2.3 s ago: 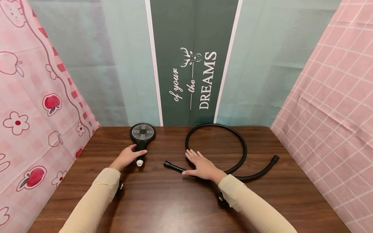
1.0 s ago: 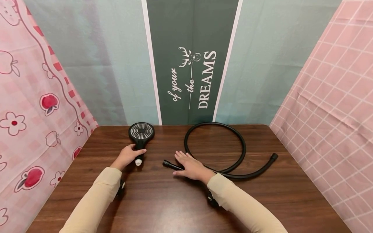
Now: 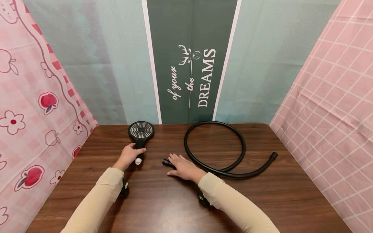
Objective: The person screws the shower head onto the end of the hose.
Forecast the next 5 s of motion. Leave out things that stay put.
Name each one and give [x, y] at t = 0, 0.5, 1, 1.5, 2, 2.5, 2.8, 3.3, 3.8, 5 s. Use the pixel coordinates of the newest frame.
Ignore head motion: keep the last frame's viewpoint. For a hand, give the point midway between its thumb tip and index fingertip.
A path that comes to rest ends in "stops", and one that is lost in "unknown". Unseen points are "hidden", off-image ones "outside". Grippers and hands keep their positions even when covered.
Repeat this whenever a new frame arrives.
black handheld shower head: [140, 137] [140, 137] [141, 137] [139, 137] [139, 137] [140, 136] [140, 137] [140, 137] [140, 133] [132, 116]
left hand: [142, 147] [141, 147] [142, 147] [144, 149] [145, 147] [143, 145] [146, 141] [147, 143] [150, 141] [150, 123]
right hand: [170, 167] [171, 167] [171, 166] [171, 166] [170, 165] [169, 168] [170, 169] [170, 168] [168, 168] [174, 153]

